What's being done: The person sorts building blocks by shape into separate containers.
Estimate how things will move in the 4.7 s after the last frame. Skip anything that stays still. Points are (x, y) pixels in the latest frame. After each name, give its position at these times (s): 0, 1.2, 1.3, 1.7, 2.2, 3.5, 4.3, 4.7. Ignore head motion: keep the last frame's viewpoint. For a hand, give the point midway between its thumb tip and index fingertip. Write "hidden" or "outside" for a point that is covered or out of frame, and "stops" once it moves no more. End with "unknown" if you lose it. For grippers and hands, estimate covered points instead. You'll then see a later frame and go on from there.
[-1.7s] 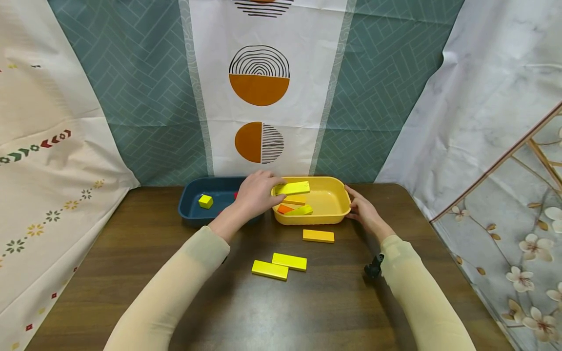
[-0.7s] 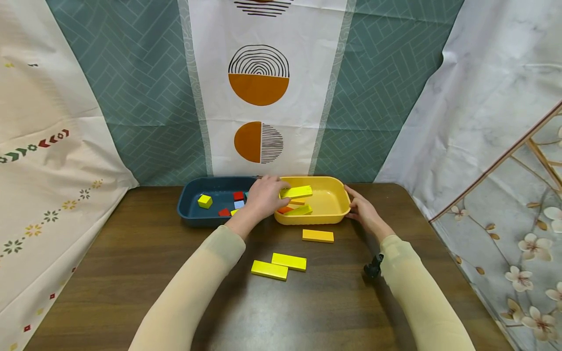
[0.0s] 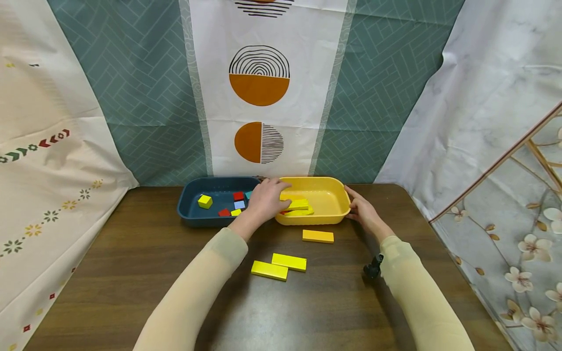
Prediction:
left hand: (288, 194) (290, 195) (290, 196) (287, 204) (277, 224) (260, 262) (260, 270) (260, 270)

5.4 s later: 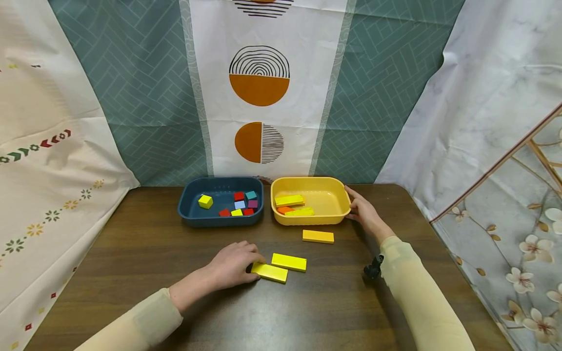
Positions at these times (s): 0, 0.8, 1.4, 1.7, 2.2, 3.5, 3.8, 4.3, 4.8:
yellow rectangular block: (269, 272) (272, 261) (274, 246) (275, 236) (280, 217) (290, 192) (290, 192) (293, 194) (298, 194)
left hand: (260, 271) (263, 262) (263, 247) (264, 238) (269, 219) (280, 195) (281, 195) (284, 196) (289, 197)

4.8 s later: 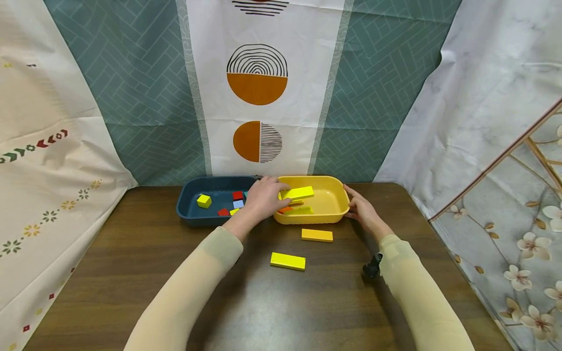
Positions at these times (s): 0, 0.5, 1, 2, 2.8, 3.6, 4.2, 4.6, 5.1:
left hand: (288, 196) (289, 195) (292, 196) (292, 231) (277, 258) stops

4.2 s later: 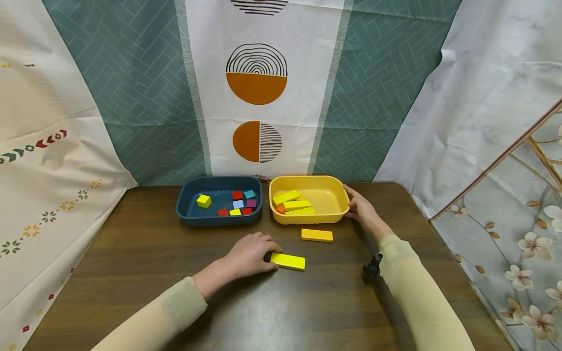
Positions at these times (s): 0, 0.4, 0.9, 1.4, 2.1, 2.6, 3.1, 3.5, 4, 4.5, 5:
yellow rectangular block: (288, 260) (287, 261) (287, 261) (287, 261) (290, 254) (290, 240) (292, 223) (291, 209) (291, 200) (291, 197) (291, 194)
left hand: (277, 261) (278, 261) (280, 262) (280, 262) (283, 255) (281, 242) (283, 226) (281, 214) (282, 204) (282, 200) (282, 197)

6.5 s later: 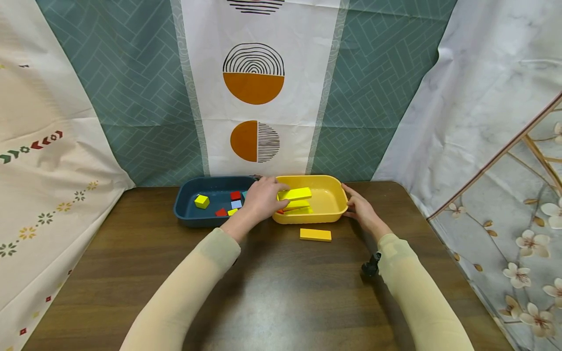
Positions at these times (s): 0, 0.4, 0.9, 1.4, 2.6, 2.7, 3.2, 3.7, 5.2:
yellow rectangular block: (294, 194) (297, 200) (297, 208) stops
orange rectangular block: (315, 234) (315, 234) (315, 234) (315, 234) (317, 234) (316, 234) (317, 246) (316, 246) (317, 237)
left hand: (286, 196) (287, 196) (294, 195) (309, 205) (307, 245) (306, 245) (304, 253) (307, 248) (308, 241)

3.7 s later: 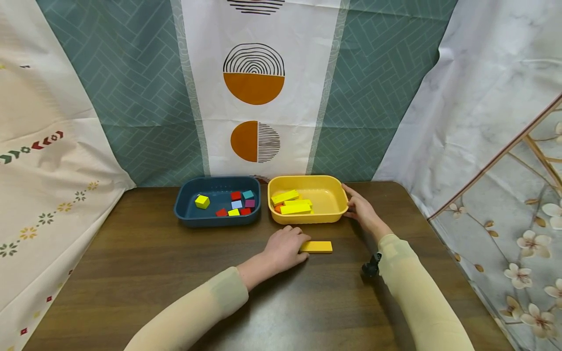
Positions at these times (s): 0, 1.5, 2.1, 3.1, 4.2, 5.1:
orange rectangular block: (316, 247) (317, 238) (312, 217) (294, 190) (293, 184) (312, 194)
left hand: (307, 248) (308, 241) (301, 221) (284, 193) (284, 188) (285, 187)

